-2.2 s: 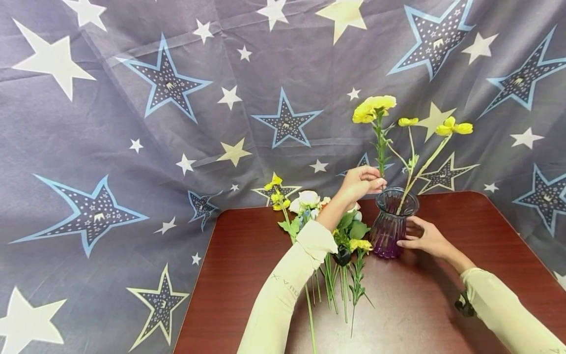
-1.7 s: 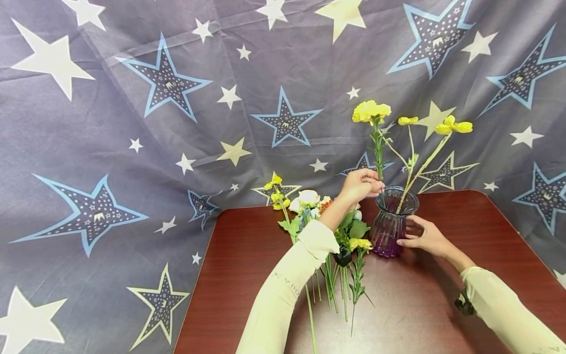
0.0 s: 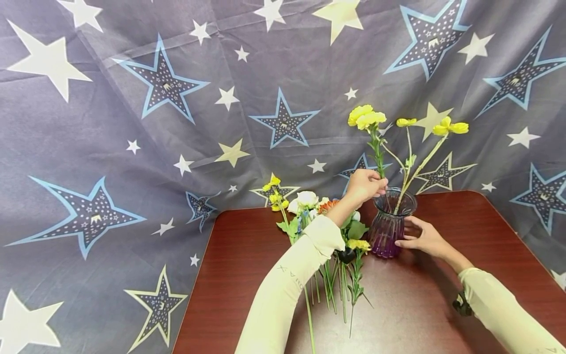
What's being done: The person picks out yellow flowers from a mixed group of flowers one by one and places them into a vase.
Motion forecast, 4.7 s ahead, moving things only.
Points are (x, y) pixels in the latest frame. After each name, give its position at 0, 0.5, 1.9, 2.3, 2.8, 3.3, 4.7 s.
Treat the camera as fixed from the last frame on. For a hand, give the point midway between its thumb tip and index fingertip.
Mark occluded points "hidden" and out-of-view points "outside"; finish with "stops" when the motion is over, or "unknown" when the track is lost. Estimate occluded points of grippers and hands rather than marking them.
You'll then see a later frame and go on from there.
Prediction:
left hand: (378, 182) (377, 189) (372, 189) (371, 189) (365, 189) (350, 197) (336, 242)

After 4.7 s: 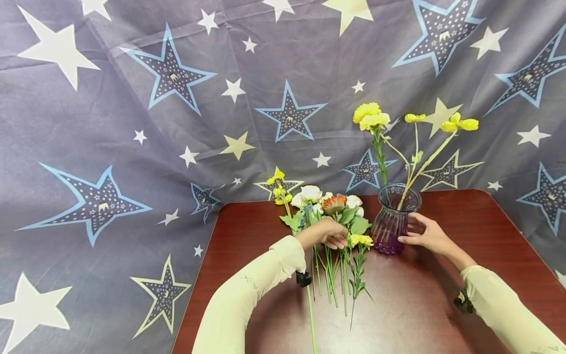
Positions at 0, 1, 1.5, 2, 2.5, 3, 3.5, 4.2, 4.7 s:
yellow sunflower with green sprigs: (335, 234) (335, 234) (335, 234) (335, 234) (339, 237) (342, 235) (344, 234) (346, 231) (352, 227)
left hand: (339, 237) (337, 249) (340, 255) (343, 260) (344, 258) (344, 253) (345, 252) (345, 254) (350, 248)

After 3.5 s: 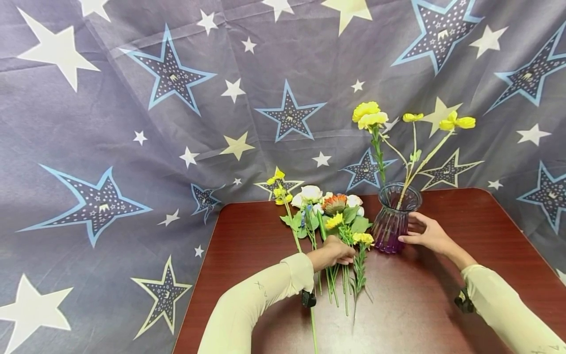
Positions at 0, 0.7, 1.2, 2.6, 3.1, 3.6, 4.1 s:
yellow sunflower with green sprigs: (344, 234) (347, 231) (352, 227) (359, 220) (357, 212) (353, 202) (356, 190)
left hand: (345, 252) (345, 253) (350, 248) (355, 238) (353, 230) (350, 221) (352, 209)

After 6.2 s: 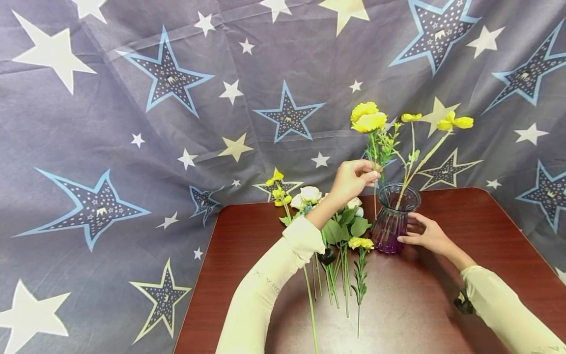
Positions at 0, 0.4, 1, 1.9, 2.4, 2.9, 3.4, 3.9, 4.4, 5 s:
yellow sunflower with green sprigs: (374, 148) (382, 145) (394, 142) (404, 148) (410, 157) (412, 165) (411, 169) (410, 174) (413, 178) (427, 185)
left hand: (371, 172) (379, 165) (382, 164) (389, 171) (392, 179) (392, 186) (389, 190) (385, 193) (386, 196) (395, 203)

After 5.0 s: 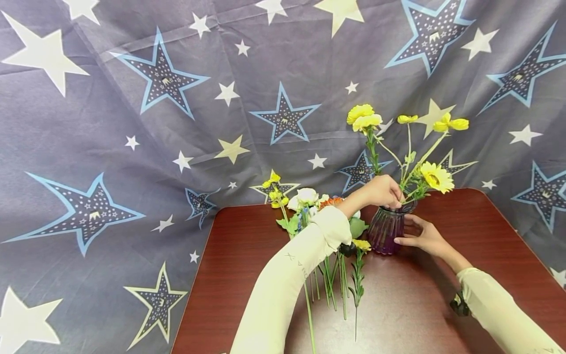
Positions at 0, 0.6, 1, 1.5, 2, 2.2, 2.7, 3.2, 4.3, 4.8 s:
yellow sunflower with green sprigs: (423, 187) (425, 191) (426, 188) (423, 188) (421, 188) (419, 186) (415, 192) (406, 204) (398, 203) (398, 203)
left hand: (392, 205) (394, 208) (394, 207) (395, 204) (394, 198) (393, 196) (390, 191) (385, 188) (375, 186) (365, 203)

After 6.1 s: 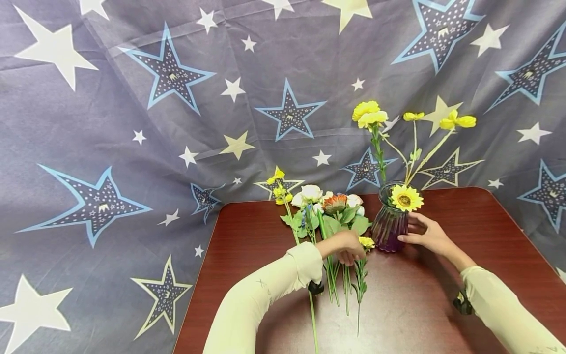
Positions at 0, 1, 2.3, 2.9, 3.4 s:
left hand: (352, 258) (353, 272) (354, 269) (354, 276) (355, 283)

